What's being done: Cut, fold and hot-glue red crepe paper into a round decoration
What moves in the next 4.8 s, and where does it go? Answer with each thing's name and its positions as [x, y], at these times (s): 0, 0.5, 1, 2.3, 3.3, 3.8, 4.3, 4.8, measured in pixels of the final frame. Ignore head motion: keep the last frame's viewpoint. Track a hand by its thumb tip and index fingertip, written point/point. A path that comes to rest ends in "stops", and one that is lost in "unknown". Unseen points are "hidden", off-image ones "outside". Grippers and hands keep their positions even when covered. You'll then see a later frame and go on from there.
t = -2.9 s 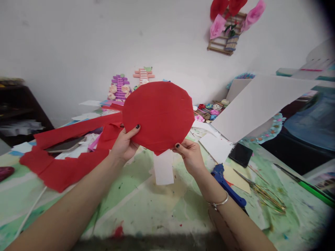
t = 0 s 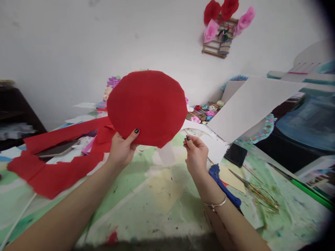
round red paper-covered paddle with white handle: [147, 110] [177, 144] [161, 203] [164, 208] [163, 212] stops
blue hot glue gun: [222, 183] [222, 183] [222, 183] [203, 172] [215, 169] [173, 163] [165, 164] [164, 165]
left hand: [141, 129]/[133, 118] [150, 148]/[141, 120] [112, 170]/[122, 156] [155, 167]/[156, 171] [151, 168]/[155, 171] [148, 169]/[155, 169] [148, 169]/[156, 164] [149, 170]/[156, 164]

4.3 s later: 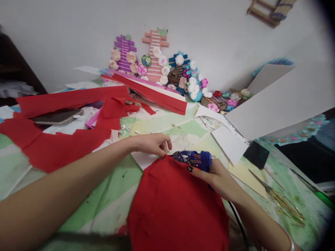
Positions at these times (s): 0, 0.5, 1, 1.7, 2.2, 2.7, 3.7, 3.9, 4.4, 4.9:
blue hot glue gun: [195, 160] [192, 161] [192, 161] [196, 161] [197, 162] [214, 151] [216, 153] stops
left hand: [162, 156]/[170, 152] [163, 158]/[171, 152] [162, 158]/[170, 151] [163, 159]/[170, 153] [162, 159]/[169, 154] [162, 158]/[167, 158] [163, 158]/[165, 159] [163, 158]/[165, 159] [163, 158]/[167, 158] [163, 158]/[169, 159]
right hand: [190, 169]/[186, 167] [188, 169]/[184, 168] [188, 170]/[185, 169] [190, 170]/[188, 170] [192, 170]/[190, 171] [212, 158]/[216, 158] [177, 158]/[172, 158] stops

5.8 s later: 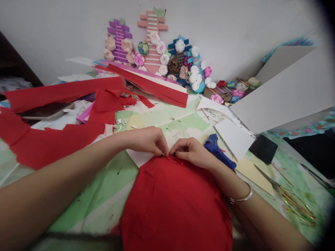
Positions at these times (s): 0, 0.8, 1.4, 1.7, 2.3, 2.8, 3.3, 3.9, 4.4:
round red paper-covered paddle with white handle: [176, 205] [176, 204] [177, 207] [177, 208] [181, 203] [198, 97] [187, 78] [200, 93] [196, 97]
left hand: [158, 153]/[167, 158] [163, 153]/[166, 155] [158, 160]/[168, 156] [140, 169]/[165, 155] [138, 173]/[152, 154] [146, 133]/[153, 130] [185, 136]/[186, 140] [187, 145]/[190, 153] [185, 150]/[190, 153]
right hand: [176, 155]/[169, 156] [184, 147]/[173, 147] [179, 156]/[172, 158] [178, 156]/[172, 164] [198, 132]/[199, 134] [304, 103]/[300, 115] [211, 122]/[201, 134] [190, 142]/[193, 141] [192, 143]/[192, 144]

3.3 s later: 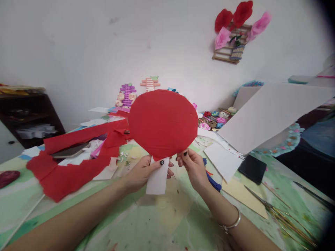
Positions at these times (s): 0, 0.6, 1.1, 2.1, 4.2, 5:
round red paper-covered paddle with white handle: [163, 125] [172, 133] [170, 135] [160, 129] [162, 149] [162, 149]
blue hot glue gun: [211, 179] [211, 179] [211, 179] [206, 178] [313, 223] [313, 223]
long red crepe paper strip: [84, 135] [84, 135] [84, 135] [84, 135] [100, 87] [116, 191]
left hand: [167, 161]/[170, 164] [169, 168]/[174, 175] [168, 172]/[174, 175] [158, 153]/[158, 159] [121, 87]/[123, 79] [147, 234]/[160, 222]
right hand: [183, 150]/[181, 159] [172, 165]/[175, 164] [174, 166]/[175, 167] [197, 165]/[202, 168] [219, 194]/[220, 174] [189, 176]/[188, 166]

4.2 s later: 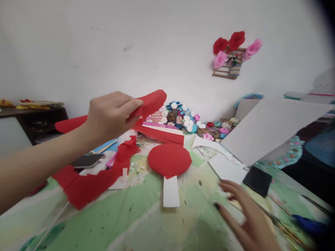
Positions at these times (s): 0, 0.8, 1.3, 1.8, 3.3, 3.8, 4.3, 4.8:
long red crepe paper strip: [123, 112] [131, 207] outside outside [175, 204] [174, 205] stops
left hand: [140, 113]/[141, 105] [162, 237]/[172, 228] [155, 247]/[161, 210] [147, 225]/[147, 218] [154, 180]/[152, 179] [154, 180]/[152, 179] [153, 178]/[153, 178] [157, 185]/[162, 186]
right hand: [223, 205]/[224, 185] [195, 187]/[194, 177] [192, 208]/[194, 208] [240, 215]/[255, 237] [216, 187]/[216, 182] [211, 185]/[205, 179] [179, 201]/[176, 184] [179, 209]/[179, 188]

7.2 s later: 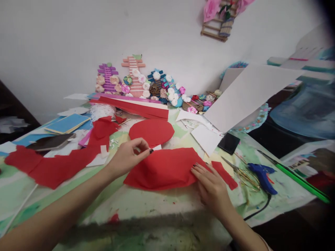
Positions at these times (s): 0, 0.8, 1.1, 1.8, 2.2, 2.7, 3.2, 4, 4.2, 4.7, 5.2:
long red crepe paper strip: [165, 168] [169, 177] [151, 195] [132, 197] [133, 180] [128, 181] stops
gold scissors: [242, 174] [242, 174] [242, 174] [242, 174] [238, 171] [237, 171] [236, 188] [209, 186] [209, 185] [207, 185] [220, 178]
left hand: [151, 151]/[148, 152] [169, 165]/[176, 150] [144, 196]/[167, 162] [171, 166]/[173, 148] [183, 181]/[185, 179] [183, 174]/[183, 177] [186, 177]/[186, 178] stops
right hand: [200, 178]/[189, 171] [211, 175]/[203, 165] [207, 168]/[206, 157] [190, 171]/[191, 155] [245, 177]/[239, 174] [241, 176]/[239, 167] [230, 185]/[225, 189] [201, 180]/[201, 190] [201, 180]/[200, 190] [200, 181]/[201, 192] [211, 174]/[212, 180]

